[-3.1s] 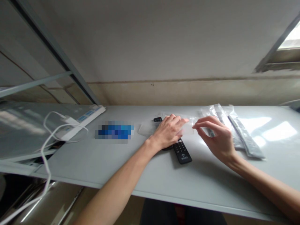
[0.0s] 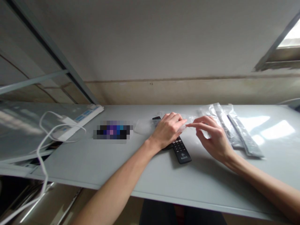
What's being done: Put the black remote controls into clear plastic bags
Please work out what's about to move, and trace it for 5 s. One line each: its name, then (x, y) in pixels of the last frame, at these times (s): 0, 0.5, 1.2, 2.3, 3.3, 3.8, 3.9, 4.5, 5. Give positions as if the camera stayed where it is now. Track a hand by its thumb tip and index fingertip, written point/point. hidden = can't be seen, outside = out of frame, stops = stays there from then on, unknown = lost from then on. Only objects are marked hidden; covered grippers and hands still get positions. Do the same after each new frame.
black remote control: (179, 146) (179, 146) (179, 146) (179, 146) (180, 147) (192, 122) (203, 125) (209, 124) (204, 117)
clear plastic bag: (162, 127) (160, 127) (165, 128) (162, 127) (160, 123) (157, 119) (161, 121) (162, 122) (158, 122)
left hand: (184, 127)/(187, 122) (184, 126)/(182, 127) (175, 125)/(188, 115) (181, 131)/(185, 128) (173, 125)/(178, 123) (167, 121)/(170, 115) (171, 124)/(173, 120) (175, 121)/(176, 116) (175, 119)/(175, 119)
right hand: (198, 128)/(187, 127) (195, 131)/(182, 129) (195, 129)/(191, 126) (186, 140)/(175, 133) (179, 152)/(187, 142) (199, 120)/(196, 119) (219, 109)/(211, 114) (229, 106)/(223, 115) (225, 109)/(222, 114)

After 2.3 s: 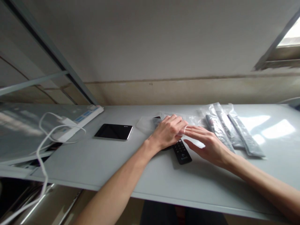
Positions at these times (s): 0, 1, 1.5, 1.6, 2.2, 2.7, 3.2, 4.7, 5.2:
black remote control: (180, 149) (180, 147) (194, 122) (206, 125) (212, 124) (207, 117) (186, 126) (201, 122) (217, 123)
clear plastic bag: (162, 127) (162, 123) (165, 119) (174, 121) (179, 123) (173, 123) (174, 123) (220, 118) (219, 116)
left hand: (181, 131)/(186, 128) (173, 125)/(178, 123) (167, 121)/(170, 115) (171, 124)/(173, 120) (175, 121)/(176, 116) (175, 119)/(175, 119) (186, 128)/(189, 117) (184, 128)/(190, 109) (177, 125)/(180, 121)
right hand: (186, 140)/(175, 133) (179, 153)/(188, 143) (199, 120)/(196, 118) (219, 109)/(211, 114) (229, 106)/(223, 114) (226, 109)/(223, 113) (194, 124)/(203, 126) (194, 122)/(189, 129) (196, 126)/(203, 108)

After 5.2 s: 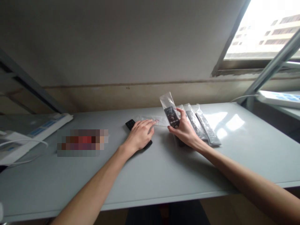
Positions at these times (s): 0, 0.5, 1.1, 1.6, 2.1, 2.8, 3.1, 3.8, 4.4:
black remote control: (139, 134) (139, 134) (142, 136) (149, 142) (151, 142) stops
clear plastic bag: (173, 117) (178, 122) (176, 125) stops
clear plastic bag: (154, 121) (156, 129) (157, 146) (160, 143) (165, 115) (154, 117) (149, 121) (144, 126) (140, 129)
left hand: (153, 128)/(157, 123) (146, 129)/(151, 135) (140, 123)/(144, 119) (153, 126)/(160, 123) (154, 121)/(158, 115) (141, 119)/(154, 110) (139, 119)/(149, 112) (150, 128)/(161, 117) (155, 130)/(156, 128)
right hand: (168, 127)/(174, 110) (178, 130)/(170, 112) (162, 138)/(156, 128) (160, 139)/(153, 137) (178, 115)/(171, 108) (165, 127)/(176, 104) (166, 125)/(165, 128) (162, 130)/(162, 128) (158, 140)/(156, 133)

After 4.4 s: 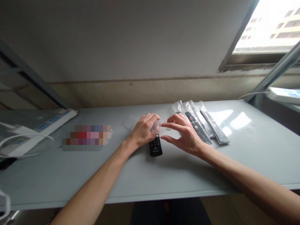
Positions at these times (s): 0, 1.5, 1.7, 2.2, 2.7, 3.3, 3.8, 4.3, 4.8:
black remote control: (155, 139) (155, 139) (155, 139) (168, 129) (190, 126) (177, 113) (176, 113) (168, 117) (174, 117)
clear plastic bag: (143, 126) (142, 126) (143, 125) (142, 125) (139, 121) (139, 125) (135, 123) (131, 128) (132, 129)
left hand: (158, 127)/(160, 124) (150, 125)/(152, 126) (150, 124)/(151, 123) (153, 124)/(154, 122) (148, 118)/(148, 118) (151, 120)/(152, 118) (146, 118)/(146, 116) (147, 121)/(150, 118) (154, 119)/(152, 117)
right hand: (161, 136)/(160, 129) (169, 130)/(160, 131) (168, 131)/(163, 137) (167, 132)/(165, 129) (198, 103)/(195, 103) (194, 107)/(197, 106) (192, 107)/(194, 105) (183, 111)/(185, 108) (189, 108)/(190, 106)

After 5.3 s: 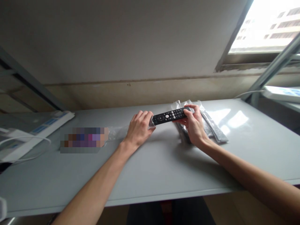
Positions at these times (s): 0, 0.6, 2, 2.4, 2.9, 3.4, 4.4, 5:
black remote control: (170, 116) (171, 115) (169, 126) (172, 128) stops
clear plastic bag: (131, 129) (151, 123) (168, 123) (171, 125) stops
left hand: (152, 124)/(153, 119) (159, 127)/(159, 112) (155, 130)/(163, 129) (153, 127)/(161, 121) (160, 130)/(164, 124) (157, 128)/(162, 121) (150, 133)/(149, 134) (150, 134)/(147, 133)
right hand: (183, 109)/(185, 107) (184, 106)/(189, 105) (163, 136)/(156, 118) (167, 132)/(159, 126) (168, 132)/(159, 129) (166, 132)/(160, 130) (166, 134)/(159, 134) (166, 135)/(158, 134)

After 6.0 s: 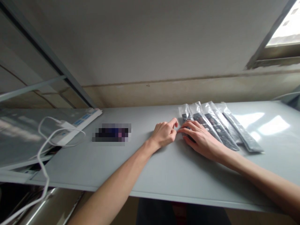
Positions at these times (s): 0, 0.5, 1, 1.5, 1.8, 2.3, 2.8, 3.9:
black remote control: (191, 129) (191, 129) (191, 129) (191, 129) (192, 130) (185, 124) (180, 114) (182, 102)
clear plastic bag: (189, 126) (189, 126) (189, 126) (189, 126) (191, 127) (181, 119) (174, 113) (184, 99)
left hand: (173, 130)/(176, 129) (173, 130)/(178, 130) (177, 127)/(179, 130) (176, 128)/(179, 132) (175, 128)/(179, 132) (174, 114)/(174, 126) (162, 108)/(161, 112) (162, 109)/(169, 110)
right hand: (186, 136)/(178, 134) (186, 136)/(177, 134) (186, 136)/(178, 134) (186, 136)/(178, 133) (186, 136)/(177, 133) (190, 136)/(178, 123) (193, 116)/(193, 120) unknown

